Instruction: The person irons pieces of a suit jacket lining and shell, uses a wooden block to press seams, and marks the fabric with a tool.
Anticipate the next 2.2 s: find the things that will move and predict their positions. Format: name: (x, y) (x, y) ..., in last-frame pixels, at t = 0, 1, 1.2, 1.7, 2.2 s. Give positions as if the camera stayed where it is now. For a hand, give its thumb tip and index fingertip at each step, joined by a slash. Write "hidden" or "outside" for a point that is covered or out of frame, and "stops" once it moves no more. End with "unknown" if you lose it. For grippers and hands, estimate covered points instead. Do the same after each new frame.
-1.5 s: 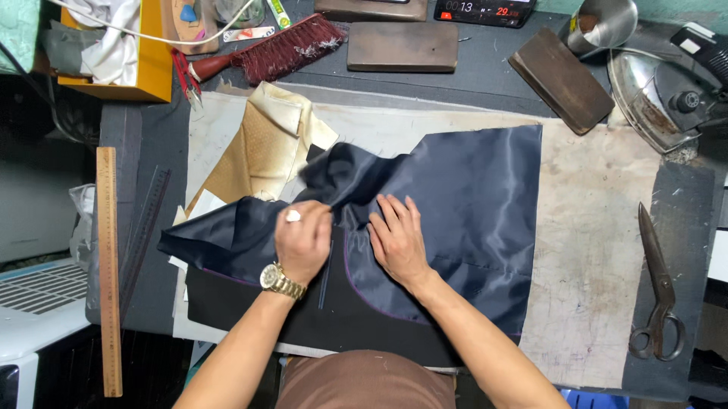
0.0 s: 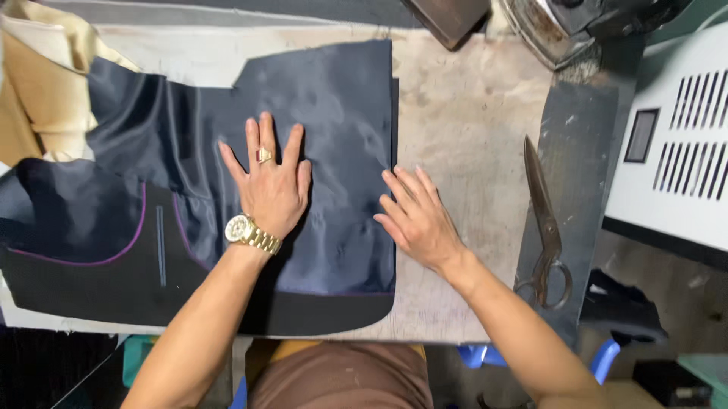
black jacket panel with navy satin lining: (216, 193) (211, 209) (206, 206) (215, 211) (223, 207)
left hand: (306, 164)/(299, 130) (294, 200)/(282, 171) (286, 186)/(271, 156) (307, 182)/(301, 156) (329, 168)/(328, 140)
right hand: (371, 218)/(378, 195) (379, 263)/(382, 250) (381, 259)/(383, 243) (390, 281)/(392, 272) (394, 286)/(396, 281)

